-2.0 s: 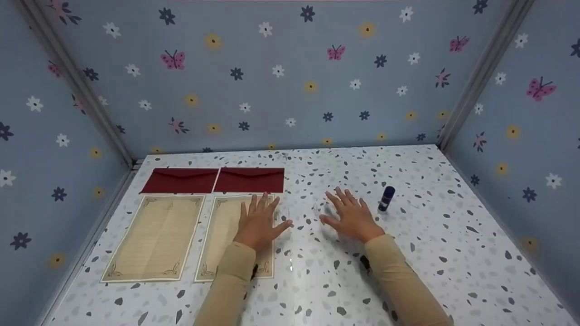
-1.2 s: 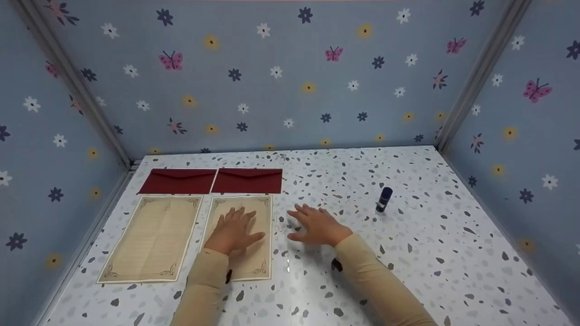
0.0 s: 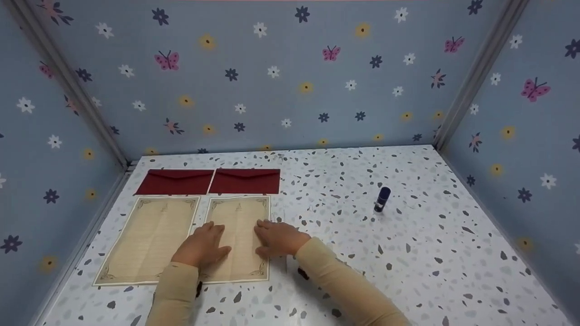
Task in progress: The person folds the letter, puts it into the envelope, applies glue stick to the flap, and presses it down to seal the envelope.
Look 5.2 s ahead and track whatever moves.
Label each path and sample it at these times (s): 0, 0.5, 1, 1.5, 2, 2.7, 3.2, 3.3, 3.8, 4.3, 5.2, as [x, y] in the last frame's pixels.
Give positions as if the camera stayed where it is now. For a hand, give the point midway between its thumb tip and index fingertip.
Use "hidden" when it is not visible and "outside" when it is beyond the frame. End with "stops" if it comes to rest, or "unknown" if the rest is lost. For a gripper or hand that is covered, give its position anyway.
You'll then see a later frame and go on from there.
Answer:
cream letter sheet with decorative border: [235, 235] [237, 236] [252, 237] [271, 236] [289, 235] [305, 231] [308, 229] [308, 229] [307, 229] [312, 228] [312, 228]
left hand: [220, 233] [224, 235] [236, 237] [253, 239] [270, 240] [286, 236] [288, 235] [288, 238] [283, 253] stops
right hand: [249, 234] [254, 234] [268, 234] [290, 235] [305, 234] [317, 225] [320, 223] [320, 223] [321, 223] [322, 218] [317, 196]

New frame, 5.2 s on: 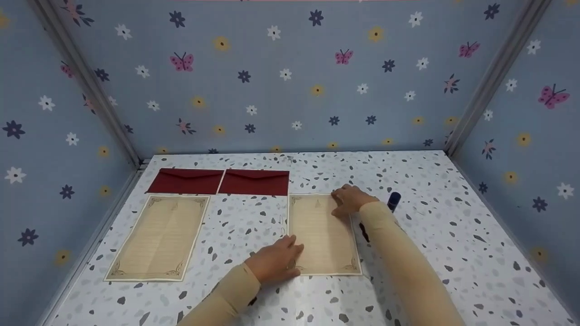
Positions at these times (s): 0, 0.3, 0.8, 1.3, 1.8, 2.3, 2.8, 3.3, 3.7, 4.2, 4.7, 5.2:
cream letter sheet with decorative border: [321, 231] [321, 231] [321, 230] [321, 229] [321, 229] [322, 231] [322, 246] [323, 249] stops
left hand: [294, 254] [295, 254] [295, 254] [296, 254] [296, 254] [295, 255] [295, 254] [292, 255] [290, 248] [286, 242] [306, 238] [297, 239]
right hand: [325, 199] [326, 199] [325, 201] [327, 188] [330, 194] [324, 209] [317, 228] [315, 241] [319, 252] [321, 250] [315, 238] [330, 240]

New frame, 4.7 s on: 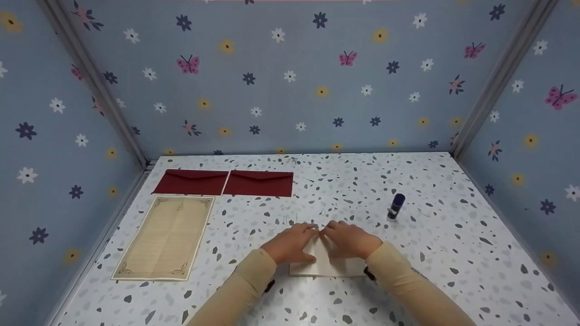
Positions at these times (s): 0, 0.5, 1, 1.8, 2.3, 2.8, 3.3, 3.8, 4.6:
cream letter sheet with decorative border: [325, 253] [327, 253] [327, 252] [327, 249] [326, 248] [327, 244] [327, 239] [322, 223] [322, 222]
left hand: [310, 239] [300, 240] [292, 237] [293, 222] [298, 232] [300, 225] [298, 224] [305, 230] [295, 219]
right hand: [319, 239] [334, 241] [340, 238] [342, 236] [342, 233] [326, 220] [326, 214] [330, 202] [330, 210]

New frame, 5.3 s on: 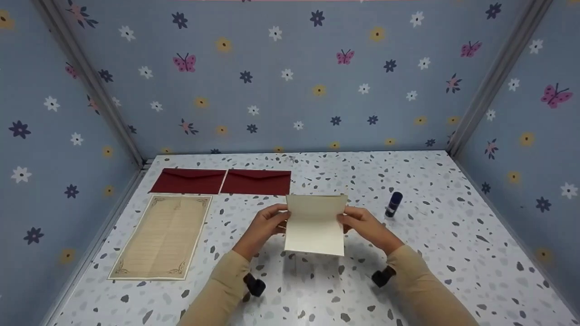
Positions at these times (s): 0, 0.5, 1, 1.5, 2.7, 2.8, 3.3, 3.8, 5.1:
dark red envelope: [256, 182] [256, 182] [256, 182] [256, 182] [256, 182] [256, 182] [256, 182] [256, 182] [267, 198]
left hand: [287, 206] [286, 211] [291, 208] [302, 231] [291, 223] [288, 224] [271, 207] [257, 194] [259, 201]
right hand: [326, 210] [327, 211] [324, 206] [326, 204] [316, 218] [317, 217] [318, 218] [316, 220] [322, 218]

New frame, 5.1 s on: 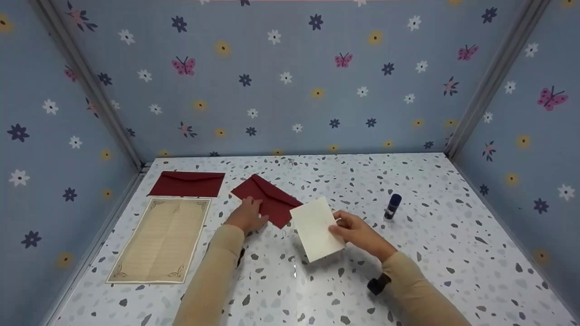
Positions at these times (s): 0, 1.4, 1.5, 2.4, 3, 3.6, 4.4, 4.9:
cream letter sheet with decorative border: [317, 229] [322, 229] [322, 230] [328, 223] [330, 220] [326, 219] [319, 216] [328, 208]
dark red envelope: [266, 200] [272, 220] [272, 220] [271, 221] [276, 212] [290, 211] [300, 212] [302, 212]
left hand: [258, 204] [265, 220] [264, 218] [252, 212] [260, 204] [276, 206] [289, 208] [291, 210]
right hand: [321, 221] [327, 220] [327, 220] [332, 217] [331, 215] [329, 211] [323, 209] [330, 205]

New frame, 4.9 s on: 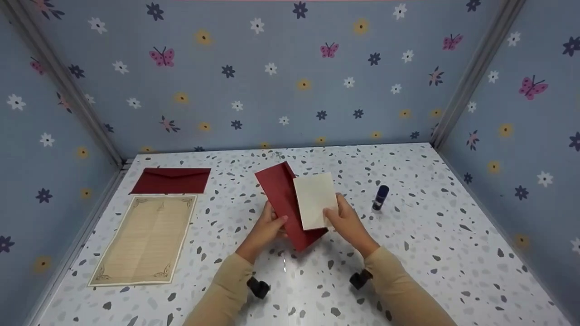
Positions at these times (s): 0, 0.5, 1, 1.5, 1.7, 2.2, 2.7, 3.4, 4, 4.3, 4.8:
cream letter sheet with decorative border: [316, 201] [332, 190] [340, 184] [327, 192] [325, 193] [322, 193] [323, 193] [321, 194] [321, 195] [321, 198] [317, 199]
dark red envelope: [290, 206] [298, 206] [299, 203] [301, 202] [302, 205] [300, 204] [302, 205] stops
right hand: [318, 198] [333, 189] [337, 185] [329, 189] [327, 188] [328, 184] [326, 187] [321, 187] [321, 186] [322, 189] [313, 192]

